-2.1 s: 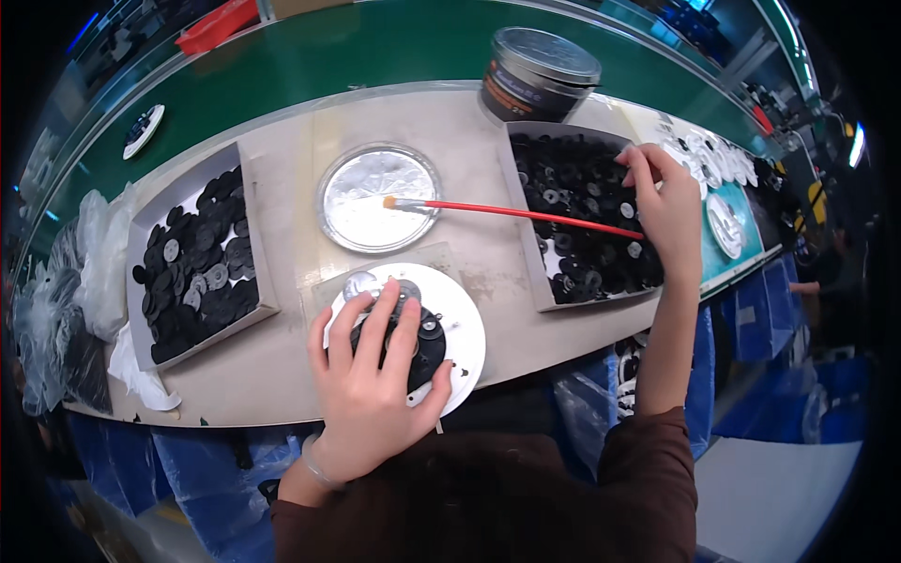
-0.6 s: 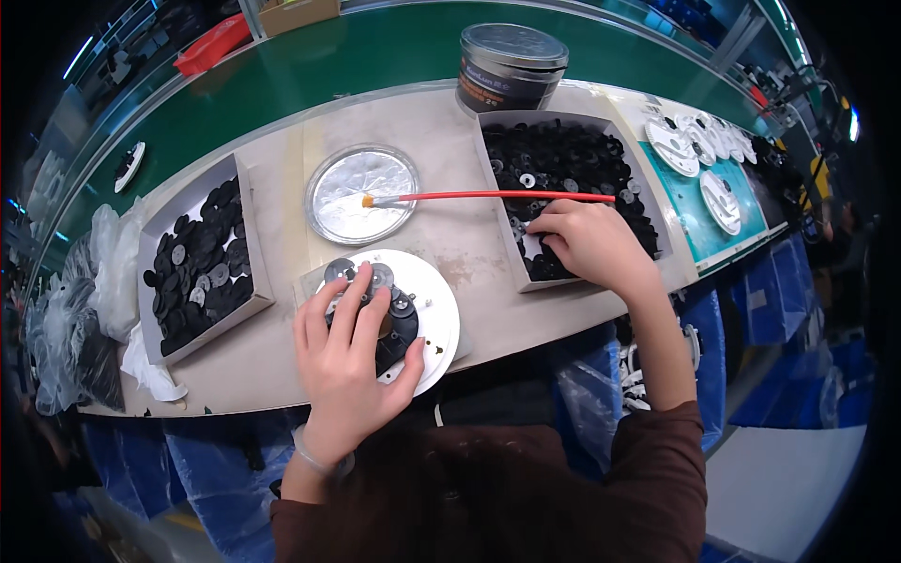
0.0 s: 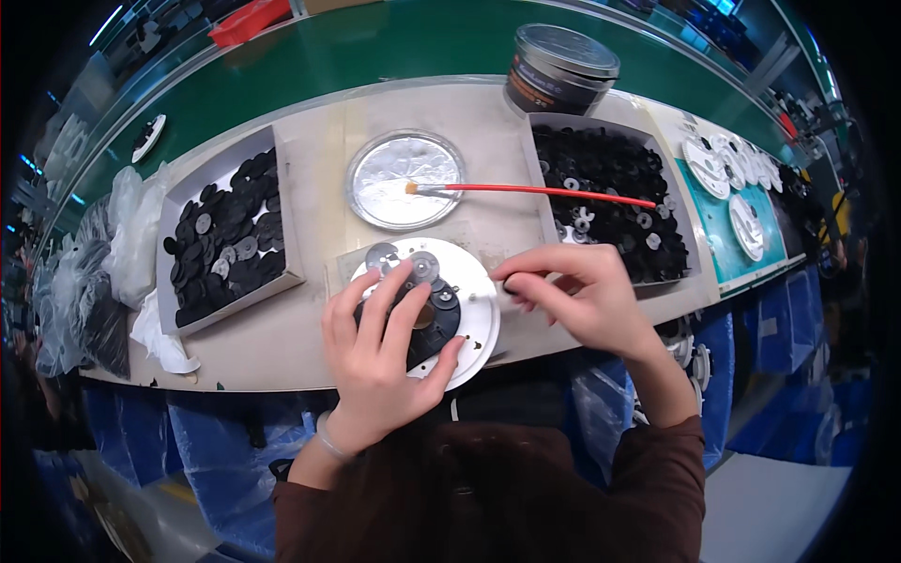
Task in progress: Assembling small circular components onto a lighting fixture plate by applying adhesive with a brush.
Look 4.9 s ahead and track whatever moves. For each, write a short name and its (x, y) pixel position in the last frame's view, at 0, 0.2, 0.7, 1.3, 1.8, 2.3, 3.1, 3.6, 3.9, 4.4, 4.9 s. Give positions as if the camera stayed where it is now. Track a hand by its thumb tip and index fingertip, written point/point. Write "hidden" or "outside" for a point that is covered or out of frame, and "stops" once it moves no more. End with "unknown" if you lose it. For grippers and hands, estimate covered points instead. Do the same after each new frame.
red-handled brush: (535, 190) (535, 190) (535, 190) (535, 190) (535, 190) (535, 190) (535, 190) (535, 190) (535, 190) (534, 189) (510, 108)
small black gear: (508, 286) (451, 286) (446, 290) (448, 295) (448, 295) (448, 295) (448, 295) hidden hidden hidden hidden
small black gear: hidden hidden hidden hidden hidden (577, 231) (466, 256) (435, 276) (437, 282) (445, 295) (445, 295)
left hand: (445, 337)/(422, 289) (446, 340)/(419, 305) (448, 340)/(420, 312) (445, 343)/(438, 295) (443, 342)/(436, 299) (442, 341)/(435, 299) (439, 343)/(438, 298) stops
right hand: (520, 277)/(502, 267) (457, 274)/(439, 272) (441, 278)/(435, 280) (573, 214)/(570, 223) (574, 266)/(574, 253) (576, 241)/(577, 236) (474, 260)/(475, 257) (447, 281)/(469, 284) (448, 287)/(475, 287) (630, 213)/(629, 189) (495, 108)/(491, 103)

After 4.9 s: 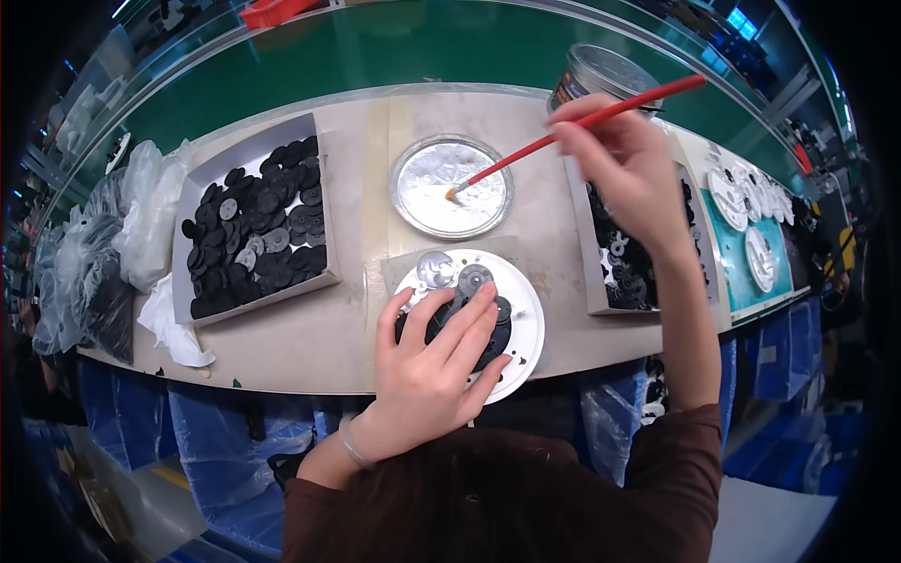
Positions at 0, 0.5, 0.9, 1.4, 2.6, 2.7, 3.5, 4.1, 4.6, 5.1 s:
red-handled brush: (570, 129) (536, 123) (558, 128) (609, 173) (660, 290) (663, 287) (654, 232) (580, 211) stops
white round fixture plate: (467, 327) (475, 329) (476, 328) (467, 327) (456, 339) (456, 339) (458, 336) (486, 318) (370, 93) (324, 61)
left hand: (492, 356)/(486, 317) (496, 357)/(488, 316) (496, 357)/(487, 317) (491, 356)/(486, 316) (488, 360)/(478, 322) (487, 360)/(478, 322) (487, 358)/(479, 322) (487, 354)/(467, 322) (378, 87)/(367, 82) (347, 71)/(347, 66)
right hand: (565, 131)/(558, 124) (477, 146)/(475, 144) (505, 144)/(504, 145) (636, 146)/(619, 160) (666, 284)/(654, 281) (669, 279)/(656, 277) (679, 220)/(660, 227) (696, 209)/(676, 205) (731, 289)/(733, 268) (726, 345)/(728, 339)

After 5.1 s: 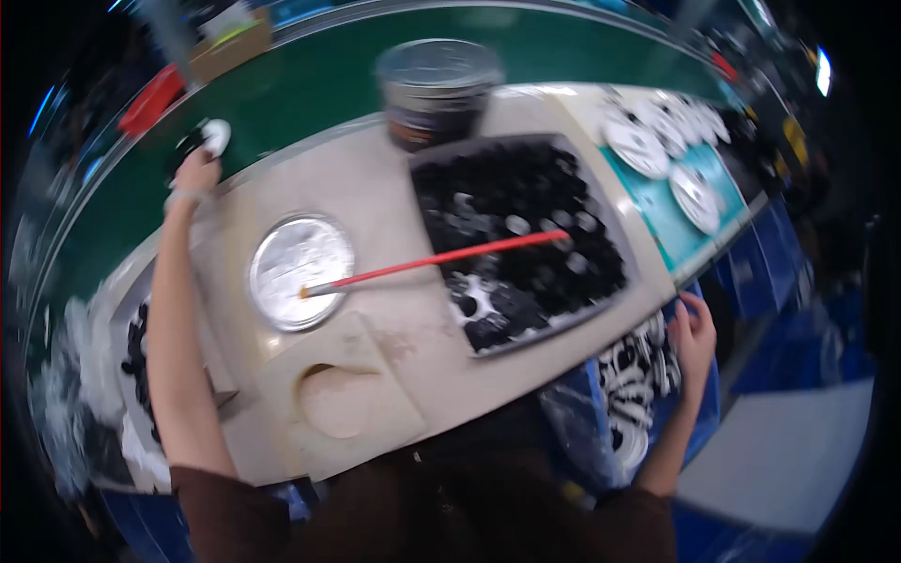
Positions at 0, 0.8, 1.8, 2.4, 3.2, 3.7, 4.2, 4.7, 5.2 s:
white round fixture plate: (203, 142) (143, 183) stops
white round fixture plate: hidden hidden hidden (557, 396) (342, 406) (347, 411) (344, 411) (351, 408) (341, 404)
flat black gear disc: hidden hidden hidden hidden hidden hidden hidden (199, 378) (314, 358)
left hand: (204, 164)/(205, 158) (202, 400)/(206, 385) (228, 413)/(244, 418) (304, 452)/(283, 431) (374, 437)/(346, 423) (380, 436)/(348, 429) (384, 431)/(354, 420) (397, 427)/(366, 419) (385, 432)/(354, 417)
right hand: (678, 305)/(680, 295) (582, 370)/(581, 366) (592, 327)/(590, 323) (641, 366)/(590, 327) (373, 336)/(345, 316) (384, 343)/(343, 328) (206, 367)/(191, 361) (211, 373)/(206, 354) (336, 334)/(363, 344)

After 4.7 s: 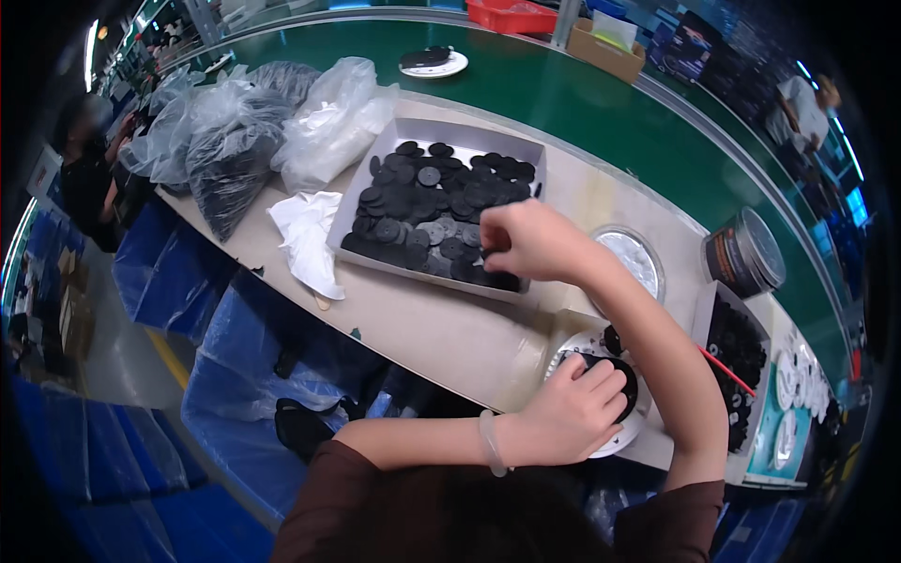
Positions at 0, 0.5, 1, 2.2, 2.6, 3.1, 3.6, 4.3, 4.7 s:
flat black gear disc: (489, 255) (660, 346) (635, 355) stops
small black gear: hidden hidden hidden (687, 389) (709, 399) (646, 387) (635, 380) stops
left hand: (612, 428)/(609, 407) (595, 425)/(599, 399) (593, 418)/(626, 367) (590, 413)/(620, 369) (591, 413)/(621, 369) (591, 412)/(623, 372) (593, 412)/(620, 373) (593, 412)/(613, 378) (591, 411)/(610, 380)
right hand: (491, 261)/(503, 245) (663, 343)/(657, 361) (634, 355)/(632, 377) (690, 400)/(692, 390) (722, 399)/(724, 396) (640, 393)/(639, 369) (640, 375)/(632, 366) stops

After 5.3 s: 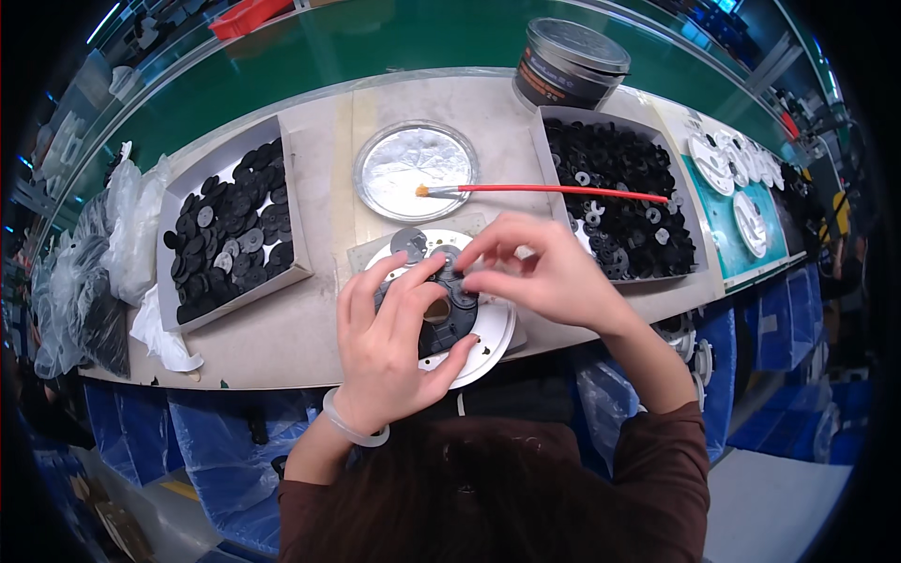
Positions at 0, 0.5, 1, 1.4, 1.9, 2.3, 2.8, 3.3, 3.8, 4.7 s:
red-handled brush: (545, 187) (545, 187) (545, 187) (545, 187) (545, 187) (545, 187) (543, 188) (558, 149) (523, 108) (612, 175)
small black gear: hidden hidden hidden (578, 235) (470, 268) (458, 277) (464, 292) stops
left hand: (456, 334)/(441, 294) (450, 337)/(457, 293) (454, 338)/(458, 291) (450, 339)/(456, 292) (460, 340)/(458, 294) (461, 343)/(461, 307) (460, 345)/(459, 306) stops
right hand: (477, 280)/(471, 269) (599, 241)/(596, 229) (583, 247)/(587, 238) (586, 246)/(587, 237) (480, 267)/(483, 273) (462, 279)/(485, 284) (582, 203)/(584, 172) (625, 136)/(623, 116) (433, 131)/(430, 123) (626, 152)/(609, 155)

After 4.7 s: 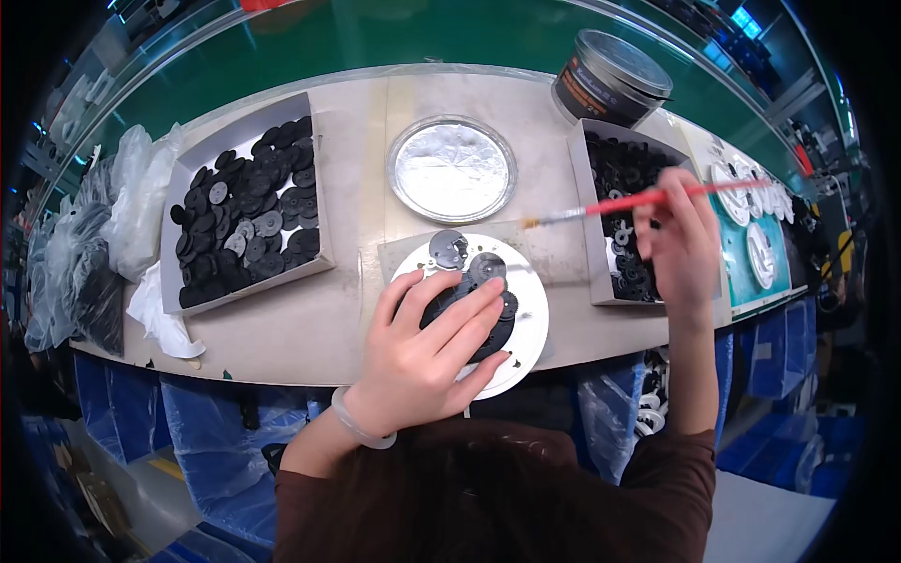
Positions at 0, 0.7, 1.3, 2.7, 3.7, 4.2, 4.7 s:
red-handled brush: (648, 198) (664, 334) (661, 297) (648, 209) (558, 198) stops
white round fixture plate: (469, 317) (474, 313) (474, 312) (475, 315) (390, 64) (370, 21) (429, 18)
left hand: (491, 351)/(492, 310) (483, 353)/(485, 310) (481, 353)/(486, 312) (478, 349)/(479, 312) (392, 70)/(378, 64) (375, 43)/(373, 21) (390, 292)/(404, 275)
right hand: (671, 181)/(654, 181) (655, 323)/(652, 315) (660, 285)/(654, 284) (632, 200)/(613, 196) (730, 275)/(716, 273) (736, 310)/(726, 311) (707, 367)/(689, 377)

